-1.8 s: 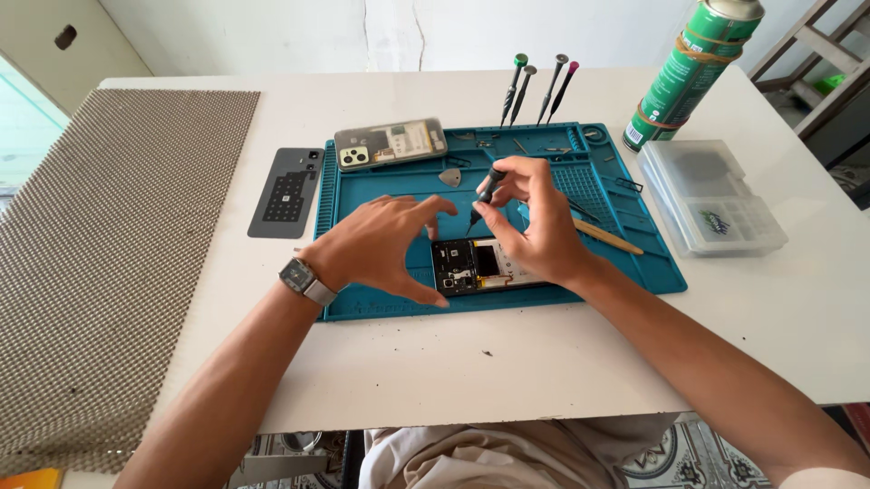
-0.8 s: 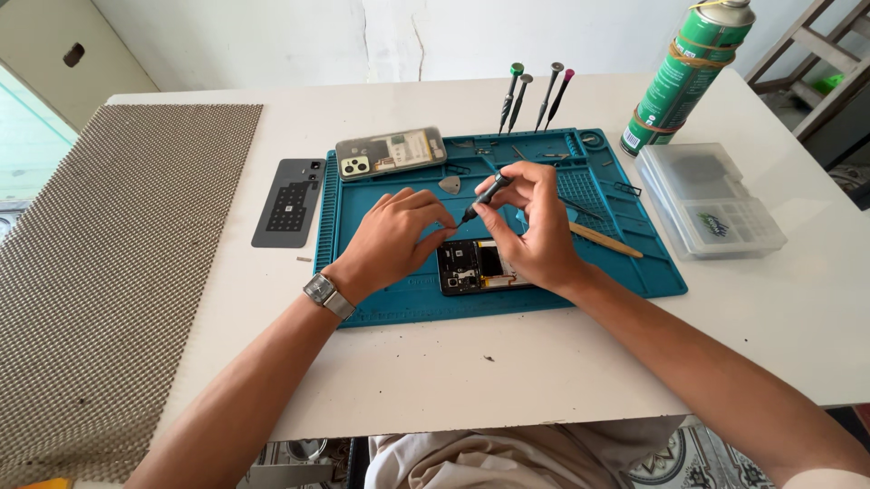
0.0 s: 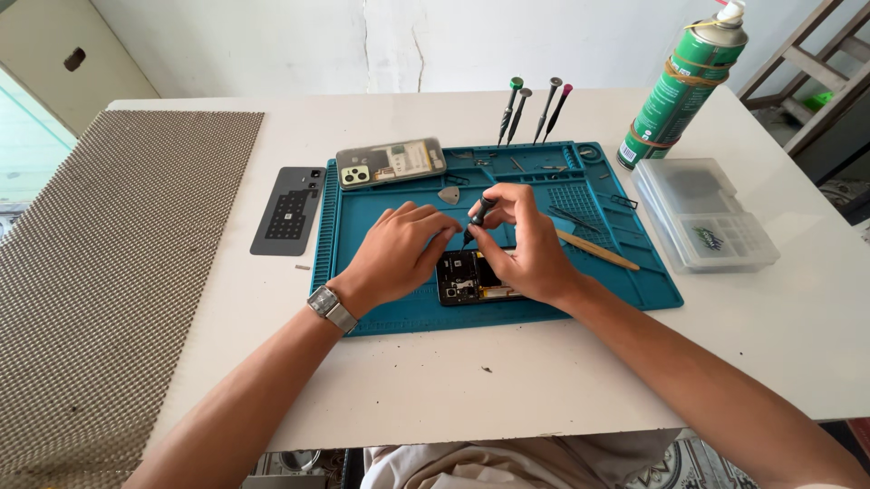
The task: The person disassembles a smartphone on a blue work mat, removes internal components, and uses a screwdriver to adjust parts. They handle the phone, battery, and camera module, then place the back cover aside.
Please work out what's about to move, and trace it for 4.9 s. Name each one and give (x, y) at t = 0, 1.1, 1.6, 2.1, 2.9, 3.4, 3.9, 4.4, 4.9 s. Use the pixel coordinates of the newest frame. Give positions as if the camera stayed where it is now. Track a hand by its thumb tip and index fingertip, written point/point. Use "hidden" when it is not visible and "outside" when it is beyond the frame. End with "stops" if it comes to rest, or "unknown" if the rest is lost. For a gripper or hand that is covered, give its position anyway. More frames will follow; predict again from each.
black precision screwdriver: (477, 221) (465, 224) (459, 227) (462, 228) (461, 229) (468, 229) (482, 210) (458, 229) (446, 226)
left hand: (449, 233)/(456, 233) (441, 209)/(452, 198) (451, 215)/(453, 183) (442, 206)/(443, 185) (448, 211)/(447, 184) (440, 255)/(444, 247) (446, 249)/(443, 247) (431, 215)/(435, 221) (421, 193)/(453, 193)
right hand: (473, 233)/(487, 198) (470, 226)/(472, 213) (465, 233)/(467, 220) (469, 230)/(472, 220) (463, 232)/(469, 223) (468, 236)/(479, 207) (484, 217)/(503, 188) (461, 238)/(473, 207) (453, 236)/(453, 219)

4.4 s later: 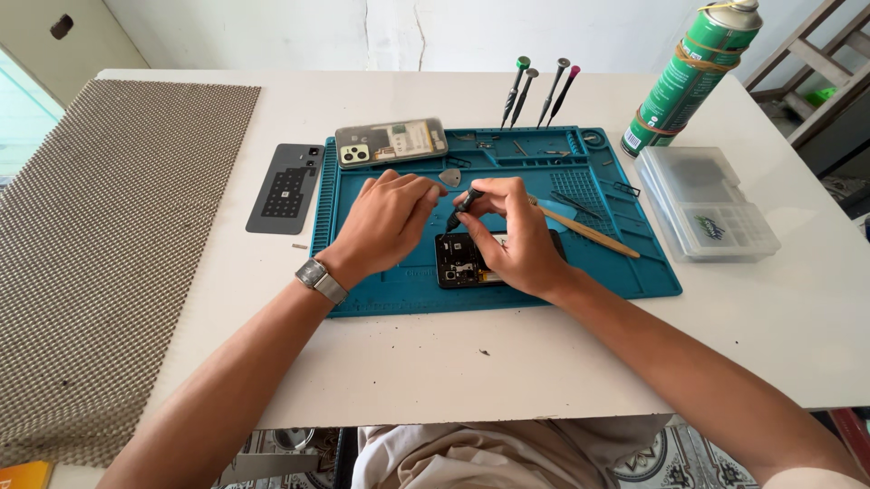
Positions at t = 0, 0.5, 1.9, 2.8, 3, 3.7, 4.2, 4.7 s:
black precision screwdriver: (461, 211) (449, 207) (446, 219) (452, 212) (449, 210) (478, 198) (465, 211) (452, 217)
left hand: (433, 195)/(437, 202) (425, 171)/(458, 172) (441, 203)/(446, 166) (421, 180)/(429, 160) (418, 180)/(437, 153) (446, 233)/(446, 219) (428, 207)/(430, 205) (443, 197)/(448, 200)
right hand: (463, 220)/(477, 188) (456, 217)/(457, 199) (452, 228)/(453, 212) (463, 216)/(468, 209) (460, 223)/(464, 211) (483, 204)/(509, 184) (469, 219)/(486, 192) (461, 225)/(461, 193)

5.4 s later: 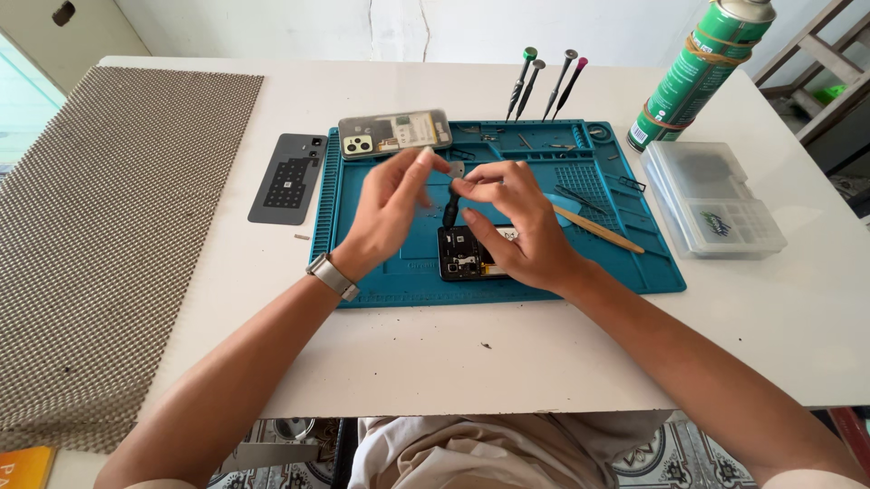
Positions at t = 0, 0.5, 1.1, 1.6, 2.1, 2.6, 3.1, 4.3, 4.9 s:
black precision screwdriver: (451, 208) (452, 213) (452, 214) (464, 209) (494, 180) (468, 213) (464, 217) (459, 224) (459, 225)
left hand: (422, 155)/(444, 172) (420, 154)/(435, 177) (437, 167)/(452, 183) (426, 162)/(435, 200) (457, 212)/(456, 207) (440, 191)/(439, 201) (447, 182)/(449, 204) (408, 147)/(450, 177) (436, 176)/(465, 189)
right hand: (464, 216)/(456, 198) (464, 224)/(456, 206) (463, 221)/(460, 207) (467, 218)/(486, 191) (497, 191)/(527, 165) (467, 229)/(481, 195) (461, 234)/(470, 199) (465, 223)/(475, 218) (469, 222)/(478, 221)

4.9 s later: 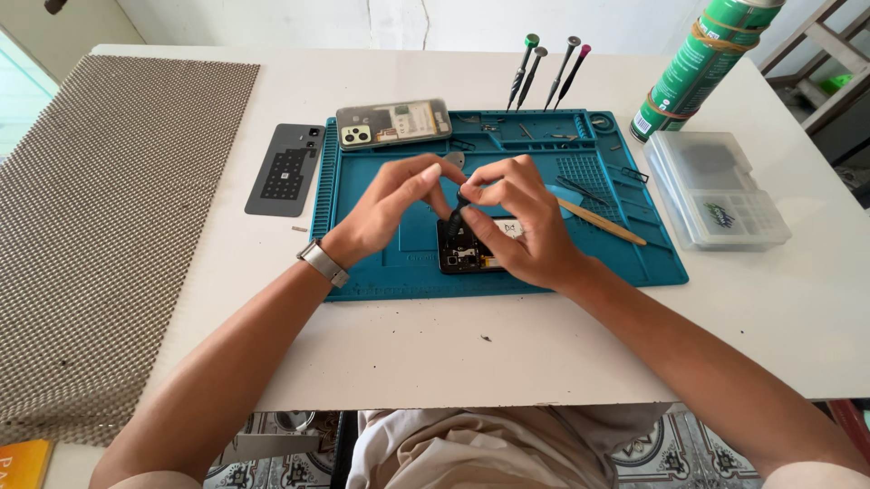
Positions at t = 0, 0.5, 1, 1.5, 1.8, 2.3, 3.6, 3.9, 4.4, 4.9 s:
black precision screwdriver: (457, 217) (455, 216) (454, 218) (456, 217) (466, 208) (492, 183) (465, 209) (464, 219) (463, 215) (464, 210)
left hand: (434, 167)/(463, 181) (414, 178)/(460, 180) (422, 178)/(455, 190) (409, 165)/(433, 198) (443, 200)/(438, 211) (454, 224)/(451, 218) (444, 189)/(436, 201) (440, 168)/(467, 198) (438, 171)/(470, 192) (427, 165)/(459, 184)
right hand: (467, 215)/(476, 213) (454, 230)/(462, 218) (452, 230)/(463, 224) (454, 231)/(467, 221) (464, 225)/(475, 190) (492, 188)/(525, 159) (459, 228)/(468, 190) (456, 232)/(467, 209) (462, 227)/(472, 212) (466, 216)/(478, 212)

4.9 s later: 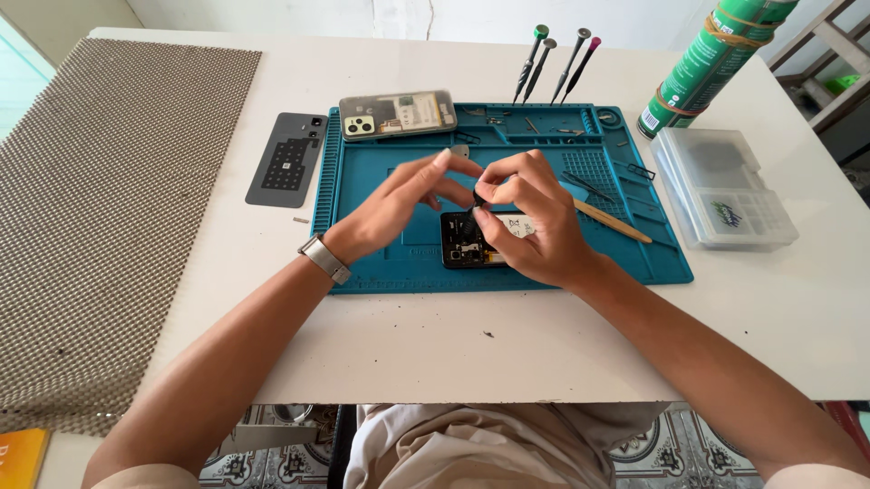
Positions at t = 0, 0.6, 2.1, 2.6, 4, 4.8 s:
black precision screwdriver: (477, 204) (478, 216) (483, 211) (478, 208) (501, 192) (499, 209)
left hand: (440, 157)/(471, 178) (450, 149)/(462, 191) (452, 160)/(480, 177) (448, 156)/(467, 194) (475, 175)/(489, 175) (477, 183)/(478, 152)
right hand: (479, 210)/(492, 206) (479, 216)/(495, 224) (487, 210)/(504, 211) (470, 224)/(483, 187) (485, 203)/(501, 176) (504, 191)/(523, 206)

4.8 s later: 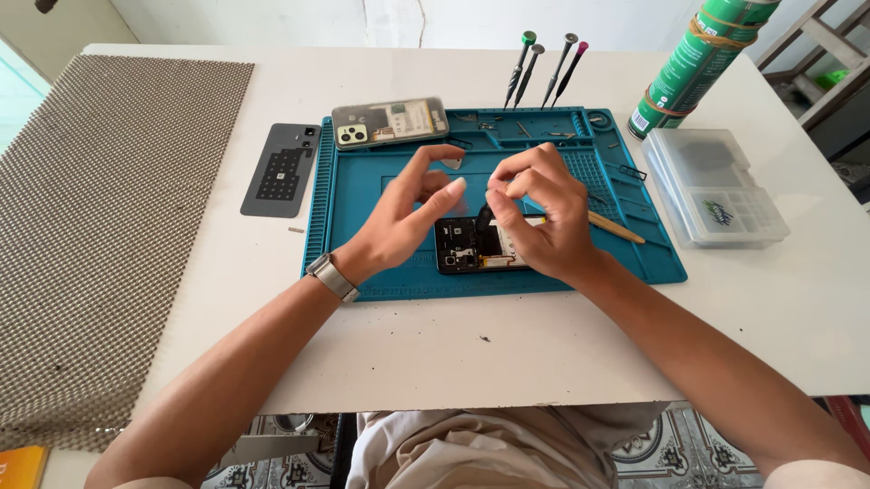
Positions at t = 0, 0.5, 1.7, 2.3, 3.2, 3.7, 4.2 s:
black precision screwdriver: (487, 212) (488, 212) (485, 212) (504, 183) (485, 205) (485, 209) (477, 226)
left hand: (464, 187)/(465, 156) (466, 202)/(481, 170) (456, 194)/(475, 168) (472, 224)/(474, 200) (459, 189)/(462, 194) (459, 178)/(477, 198) (458, 176)/(486, 199)
right hand: (491, 195)/(510, 209) (493, 191)/(514, 209) (483, 204)/(503, 211) (502, 189)/(529, 150) (478, 225)/(488, 187) (474, 227)/(490, 190) (462, 244)/(488, 216)

